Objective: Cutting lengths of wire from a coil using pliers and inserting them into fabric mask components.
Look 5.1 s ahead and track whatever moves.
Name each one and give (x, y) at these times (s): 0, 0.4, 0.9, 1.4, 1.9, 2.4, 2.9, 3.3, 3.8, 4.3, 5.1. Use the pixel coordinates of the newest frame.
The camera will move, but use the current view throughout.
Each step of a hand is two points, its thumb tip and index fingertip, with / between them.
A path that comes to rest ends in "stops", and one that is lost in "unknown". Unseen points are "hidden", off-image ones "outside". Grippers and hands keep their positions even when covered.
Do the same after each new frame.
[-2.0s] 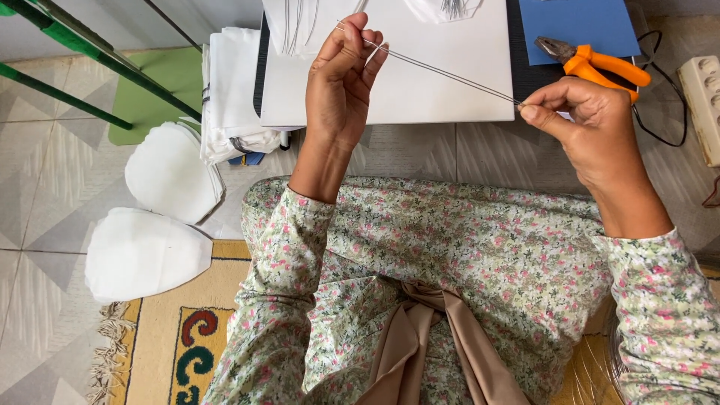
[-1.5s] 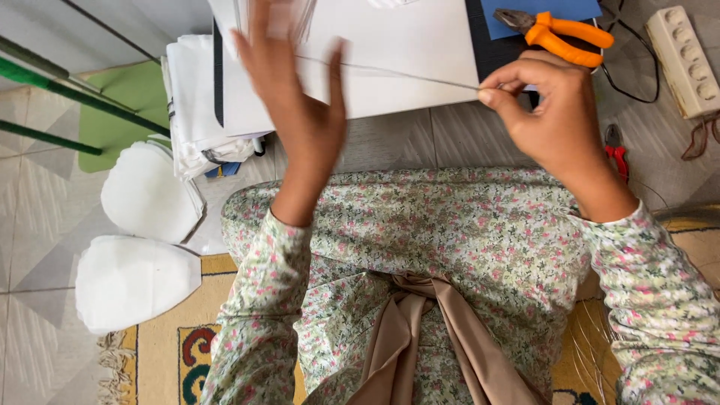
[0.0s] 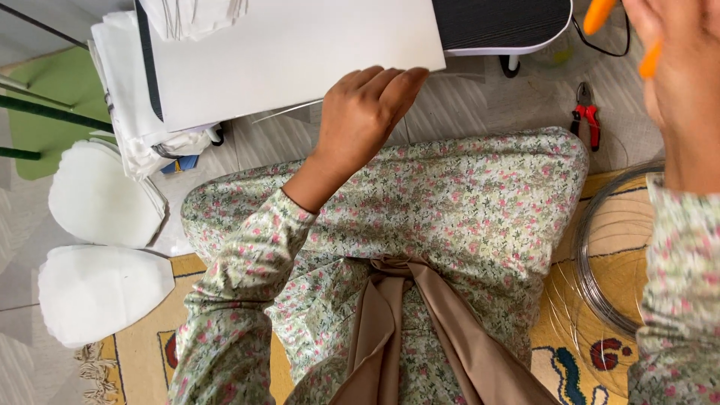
orange-handled pliers: (624, 23) (515, 162) (496, 116) (494, 105) (484, 100) (486, 96) (485, 99) (487, 101) (485, 102) (474, 101) (468, 104)
thin wire piece: (326, 101) (352, 89) (354, 92) (360, 96) (354, 99) (353, 101) (351, 98) (348, 98) (346, 94) (328, 83) (328, 92)
thin wire piece: (326, 99) (352, 87) (354, 92) (363, 96) (359, 98) (358, 99) (356, 98) (354, 98) (353, 97) (334, 85) (335, 95)
left hand: (414, 78)/(418, 73) (419, 63)/(437, 52) (422, 71)/(437, 53) (436, 76)/(439, 59) (426, 76)/(438, 58) (426, 77)/(442, 63) (421, 74)/(443, 63) (420, 79)/(446, 65) (430, 78)/(438, 69) (382, 68)/(408, 76) (381, 73)/(402, 76)
right hand: outside (510, 190)/(506, 173) (484, 146)/(485, 132) (482, 136)/(484, 135) (476, 132)/(480, 132) (476, 127)/(477, 111) (474, 130)/(475, 110) (474, 129)/(477, 111) (475, 129)/(477, 113) (467, 127)/(466, 99) (468, 130)/(461, 106)

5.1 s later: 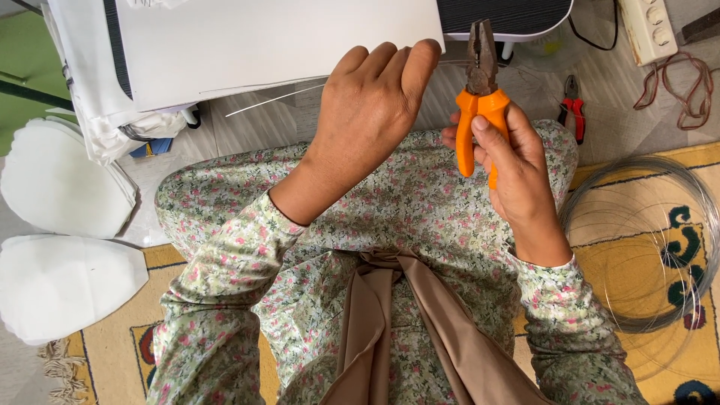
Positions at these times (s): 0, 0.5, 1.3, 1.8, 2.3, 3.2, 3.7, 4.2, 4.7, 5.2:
orange-handled pliers: (481, 97) (490, 95) (486, 93) (486, 91) (486, 87) (519, 66) (507, 57) (467, 118) outside outside
thin wire piece: (335, 78) (338, 81) (349, 91) (357, 91) (354, 87) (397, 73) (397, 62) (376, 67) (407, 4) outside
thin wire piece: (343, 81) (346, 84) (357, 95) (364, 93) (360, 90) (400, 76) (399, 63) (376, 69) (407, 5) outside
left hand: (395, 59)/(419, 63) (394, 61)/(417, 61) (406, 64)/(423, 70) (417, 63)/(426, 73) (434, 74)/(430, 65) (464, 54)/(478, 53) (454, 46)/(467, 40) (427, 65)/(445, 40) outside (467, 7)/outside
right hand: (481, 124)/(472, 98) (487, 121)/(480, 93) (484, 119)/(478, 91) (482, 118)/(476, 94) (464, 109)/(493, 104) (477, 67)/(483, 87) (482, 55)/(491, 51) (453, 134)/(443, 125) outside (469, 46)/(466, 35)

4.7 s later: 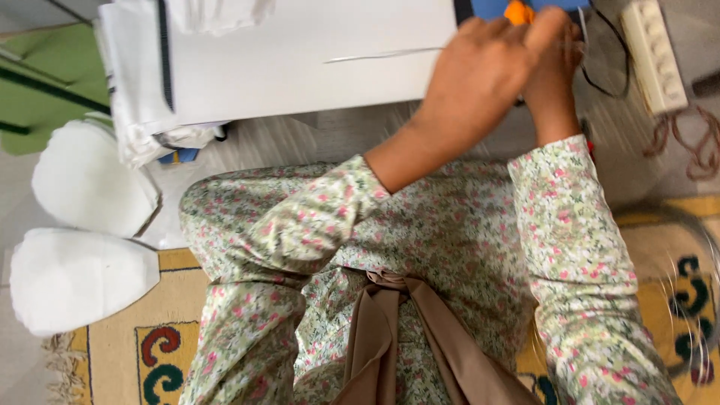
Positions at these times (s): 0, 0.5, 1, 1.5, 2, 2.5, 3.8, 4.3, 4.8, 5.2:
thin wire piece: (439, 48) (448, 41) (439, 50) (469, 42) (469, 54) (512, 110) (524, 103) stops
thin wire piece: (439, 49) (449, 39) (440, 48) (469, 41) (468, 51) (495, 88) outside outside outside outside
left hand: (533, 52)/(544, 34) (492, 54)/(520, 23) (473, 64)/(505, 34) (452, 34)/(458, 47) (427, 59)/(444, 59) (435, 133)/(446, 135) outside outside outside outside
right hand: (519, 30)/(531, 41) (493, 89)/(491, 79) (534, 46)/(534, 50) (549, 65)/(551, 66) (547, 68)/(553, 62) (597, 94)/(584, 93) (543, 84)/(538, 87) (545, 82)/(539, 88) stops

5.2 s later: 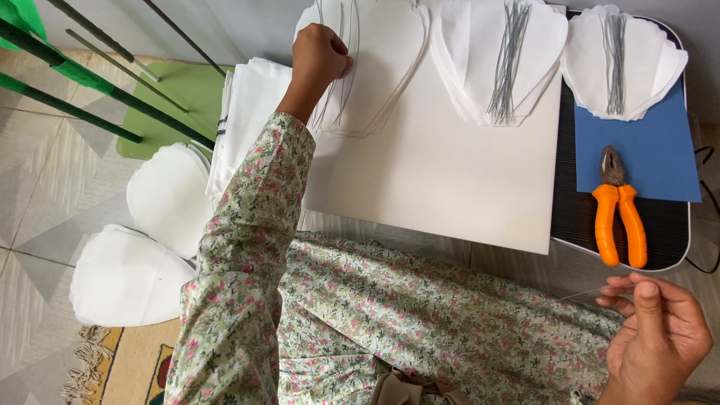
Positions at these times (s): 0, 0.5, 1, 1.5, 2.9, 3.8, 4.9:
thin wire piece: (616, 288) (614, 287) (625, 296) hidden outside outside outside
left hand: (343, 67)/(342, 57) (341, 60)/(339, 55) (358, 63)/(345, 61) (362, 66)/(349, 52) outside outside outside
right hand: (646, 281)/(636, 278) (645, 280)/(638, 278) (651, 292)/(642, 289) (674, 331)/(662, 325) outside unknown

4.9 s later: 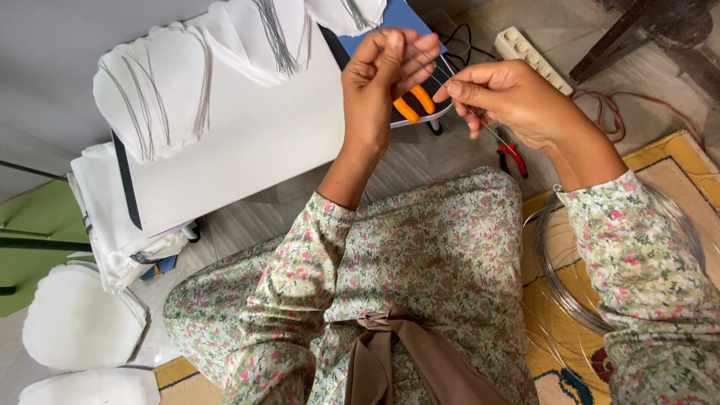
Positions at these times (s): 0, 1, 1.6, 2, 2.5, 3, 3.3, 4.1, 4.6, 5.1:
thin wire piece: (459, 96) (411, 72) (408, 81) (410, 87) (415, 84) (423, 89) (427, 95) (432, 99) (414, 87) (388, 75)
end strand of wire coil: (464, 92) (414, 69) (413, 86) (416, 92) (421, 90) (429, 95) (432, 100) (441, 106) (424, 93) (403, 76)
left hand: (396, 40)/(413, 40) (384, 43)/(406, 40) (363, 44)/(378, 55) (359, 40)/(369, 50) (383, 56)/(399, 49) (387, 56)/(413, 51) (379, 54)/(412, 55) (376, 67)/(384, 66) (362, 53)/(351, 38) (458, 104)/(461, 103)
right hand: (451, 91)/(437, 101) (436, 102)/(421, 101) (456, 126)/(440, 124) (460, 130)/(448, 130) (468, 135)/(456, 130) (475, 137)/(461, 134) (473, 143)/(460, 140) (480, 137)/(464, 135) (488, 133)/(476, 133) (525, 119)/(496, 129)

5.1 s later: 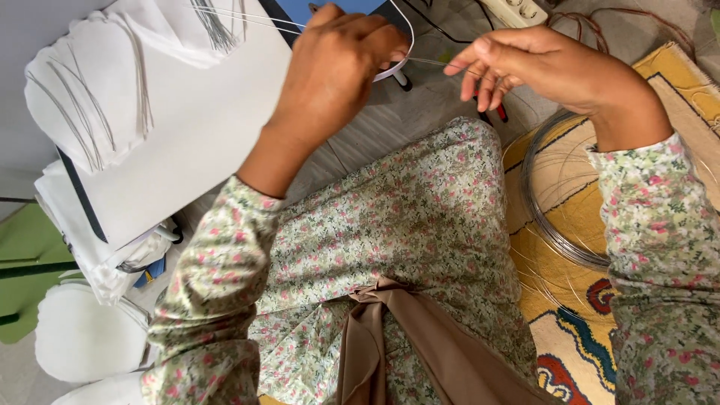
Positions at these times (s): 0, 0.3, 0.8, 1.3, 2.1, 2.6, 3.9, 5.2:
orange-handled pliers: (343, 50) (343, 50) (332, 37) (348, 6) (415, 151) (392, 153) (344, 132) (341, 133)
thin wire piece: (309, 32) (298, 45) (210, 127) (200, 132) (213, 107) (233, 109) (252, 150) (245, 162)
end strand of wire coil: (326, 30) (360, 49) (275, 119) (260, 129) (281, 103) (280, 107) (285, 128) (275, 139)
left hand: (394, 54)/(397, 52) (327, 37)/(330, 40) (271, 124)/(278, 116) (276, 127)/(278, 127) (291, 103)/(296, 106) (315, 108)/(307, 96) (305, 120)/(312, 125) (303, 122)/(307, 132)
right hand: (474, 59)/(447, 76) (446, 61)/(429, 65) (340, 47)/(357, 39) (352, 20)/(369, 12) (414, 183)/(413, 163) (387, 187)/(390, 163) (348, 164)/(348, 145) (343, 159)/(346, 138)

